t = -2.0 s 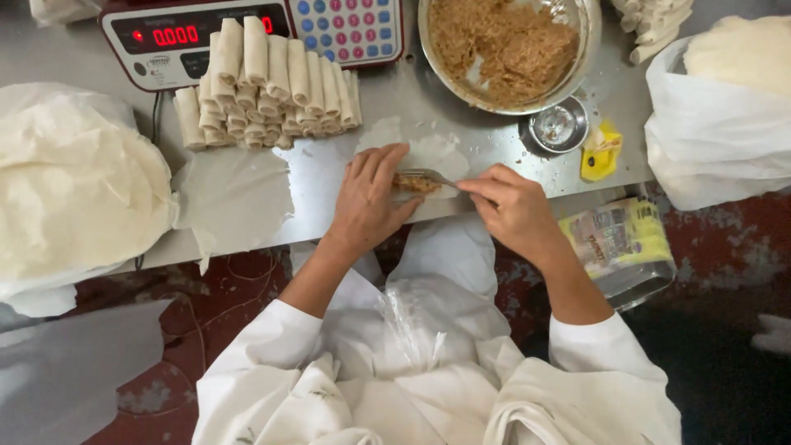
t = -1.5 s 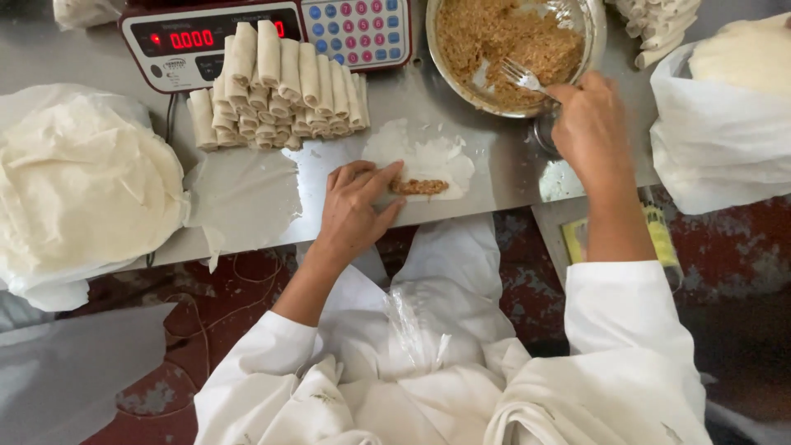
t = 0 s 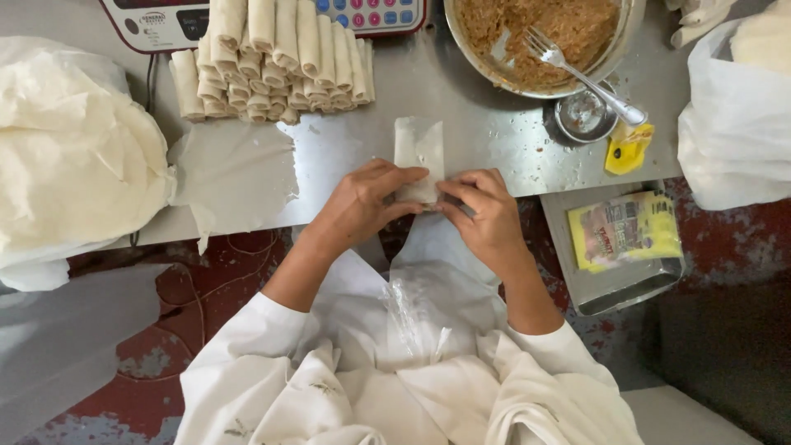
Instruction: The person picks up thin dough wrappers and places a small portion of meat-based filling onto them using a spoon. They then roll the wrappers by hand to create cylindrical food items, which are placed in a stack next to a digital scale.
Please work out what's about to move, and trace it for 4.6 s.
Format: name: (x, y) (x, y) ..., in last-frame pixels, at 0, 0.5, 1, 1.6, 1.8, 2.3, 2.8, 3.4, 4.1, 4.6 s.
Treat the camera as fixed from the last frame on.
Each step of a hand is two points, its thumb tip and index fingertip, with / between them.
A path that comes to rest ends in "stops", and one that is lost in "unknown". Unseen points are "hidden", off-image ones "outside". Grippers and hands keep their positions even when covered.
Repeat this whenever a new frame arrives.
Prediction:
thin dough wrapper: (418, 163) (424, 164) (421, 163) (423, 153) (422, 148) (424, 146) (422, 128) (415, 168) (183, 69) (190, 74)
left hand: (422, 206)/(423, 175) (430, 201)/(430, 195) (426, 196)/(427, 172) (421, 164)/(419, 161) (423, 171)/(420, 158) (410, 153)/(415, 130) (403, 136)/(406, 120) (408, 183)/(407, 157) (185, 88)/(165, 78) (263, 174)/(264, 171)
right hand: (435, 203)/(439, 183) (433, 197)/(435, 183) (425, 210)/(428, 199) (421, 177)/(428, 166) (425, 166)/(431, 149) (432, 142)/(433, 141) (436, 139)/(432, 118) (430, 166)/(425, 155) (414, 170)/(419, 155) (411, 173)/(416, 162)

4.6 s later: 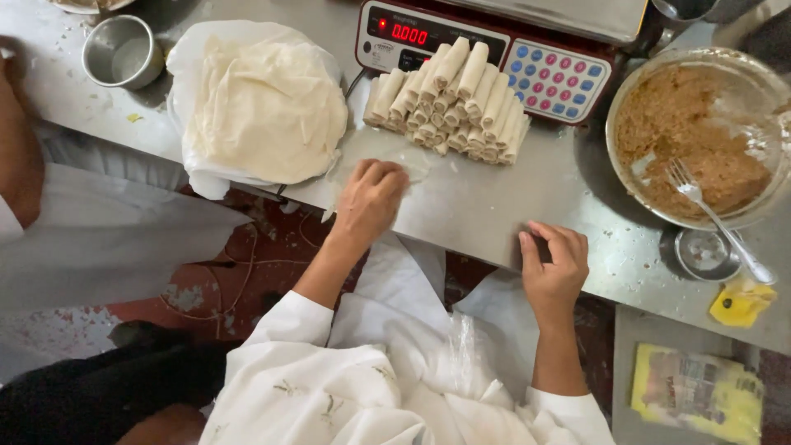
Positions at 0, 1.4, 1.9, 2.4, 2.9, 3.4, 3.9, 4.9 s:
metal fork: (719, 222) (719, 222) (719, 222) (719, 222) (719, 222) (756, 179) (699, 204) (720, 205)
thin dough wrapper: (381, 171) (543, 233) (589, 189) (565, 219) (595, 217) stops
left hand: (403, 181)/(405, 179) (520, 210)/(506, 179) (529, 190)/(542, 184) (486, 223)/(496, 210) (543, 272)/(540, 190) (546, 275)/(570, 201) (544, 265)/(564, 193) (520, 237)/(527, 210)
right hand: (524, 231)/(533, 224) (579, 236)/(612, 221) (616, 241)/(615, 233) (624, 269)/(620, 258) (549, 229)/(571, 205) (770, 213)/(752, 183) (715, 228)/(701, 211) (694, 223)/(694, 209)

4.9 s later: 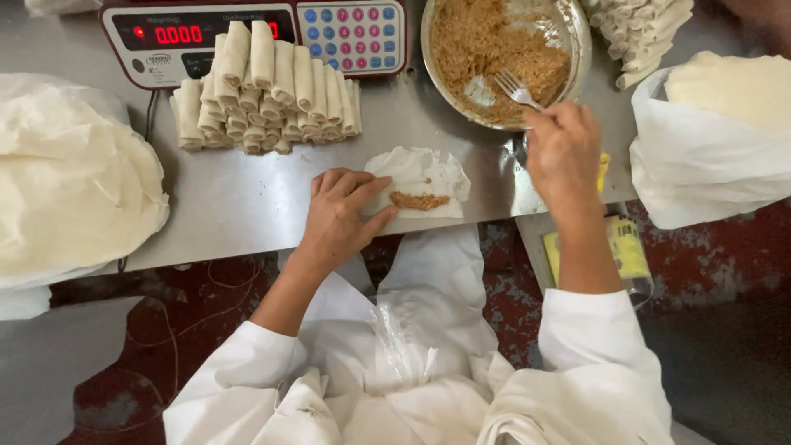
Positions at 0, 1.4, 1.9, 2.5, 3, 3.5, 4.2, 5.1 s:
thin dough wrapper: (418, 183) (418, 183) (405, 192) (400, 200) (404, 199) (404, 194) (409, 188) (411, 179)
left hand: (394, 208)/(388, 181) (369, 235)/(367, 214) (392, 202)/(363, 168) (431, 231)/(420, 207) (415, 224)/(414, 189) (407, 229)/(422, 201) (409, 199)/(405, 195) (389, 183)/(398, 171)
right hand: (529, 131)/(524, 119) (483, 219)/(454, 215) (457, 200)/(472, 182) (431, 211)/(441, 180) (447, 187)/(435, 170) (416, 223)/(424, 207) (409, 210)/(417, 197) (422, 185)/(423, 175)

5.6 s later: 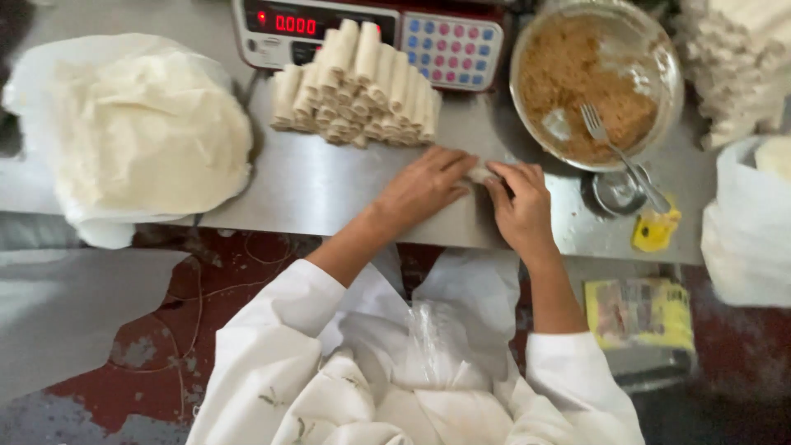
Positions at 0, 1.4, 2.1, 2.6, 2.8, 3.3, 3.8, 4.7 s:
metal fork: (623, 158) (623, 158) (623, 158) (623, 158) (623, 158) (623, 158) (623, 158) (652, 58)
thin dough wrapper: (480, 174) (289, 84) stops
thin dough wrapper: hidden (115, 134) (435, 256) (465, 218) (476, 196) (467, 201) stops
left hand: (468, 188)/(475, 160) (32, 75)/(44, 127) (436, 218)/(434, 186) (439, 183)/(444, 173) (425, 195)/(438, 196) (475, 239)/(481, 229) (464, 285)/(500, 237) (503, 119)/(518, 116)
right hand: (488, 177)/(489, 163) (462, 211)/(463, 204) (475, 237)/(480, 225) (505, 231)/(512, 224) (531, 222)/(518, 223) (598, 212)/(598, 194) (492, 195)/(497, 170) (671, 66)/(657, 56)

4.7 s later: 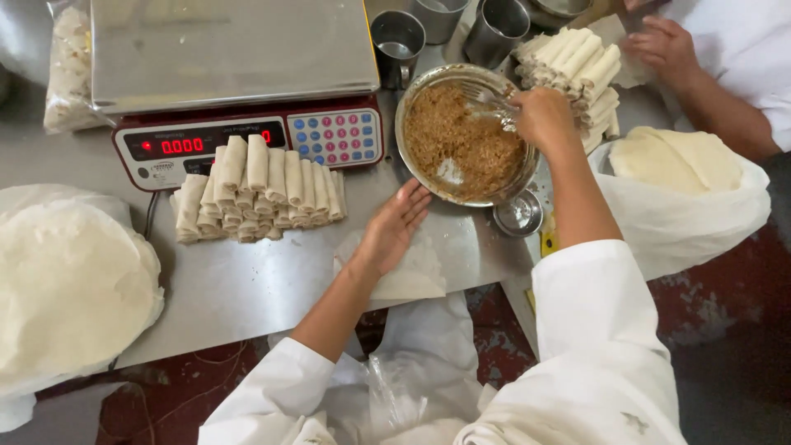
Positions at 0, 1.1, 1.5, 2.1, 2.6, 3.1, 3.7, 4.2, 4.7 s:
metal fork: (509, 109) (491, 136) (477, 145) (461, 137) (462, 140) (520, 154) (526, 147) (481, 178) (478, 196)
right hand: (524, 113)/(513, 107) (528, 138)/(506, 137) (504, 150)/(484, 147) (485, 137)/(468, 135) (488, 142)/(466, 137) (533, 179)/(532, 178) (545, 176)/(540, 169) (509, 199)/(493, 183) (506, 209)/(491, 200)

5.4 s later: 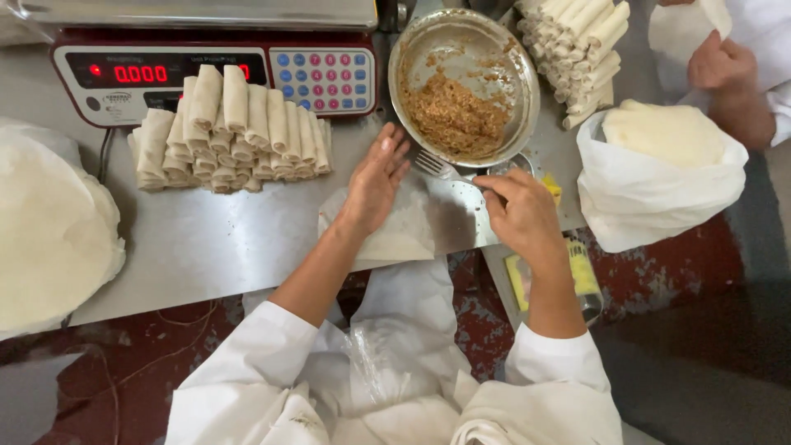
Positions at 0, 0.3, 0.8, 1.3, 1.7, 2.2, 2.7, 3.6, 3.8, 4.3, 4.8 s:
metal fork: (462, 178) (481, 151) (468, 164) (433, 239) (492, 160) (505, 176) stops
thin dough wrapper: (382, 226) (382, 226) (382, 226) (382, 226) (382, 226) (382, 226) (378, 230) (379, 244) stops
left hand: (386, 142)/(389, 127) (388, 145)/(400, 131) (402, 154)/(383, 119) (395, 260)/(391, 219) (381, 251)/(377, 227) (349, 276)/(355, 244) (345, 240)/(329, 222) (402, 290)/(394, 250) (402, 297)/(390, 250) (380, 279)/(389, 245) (381, 264)/(380, 252)
right hand: (485, 195)/(474, 183) (503, 170)/(488, 156) (487, 176)/(476, 162) (472, 246)/(457, 247) (490, 179)/(488, 165) (413, 274)/(416, 256) (425, 244)/(432, 239) (466, 230)/(464, 206) (473, 212)/(480, 182) (392, 268)/(393, 249) (390, 255)/(391, 250)

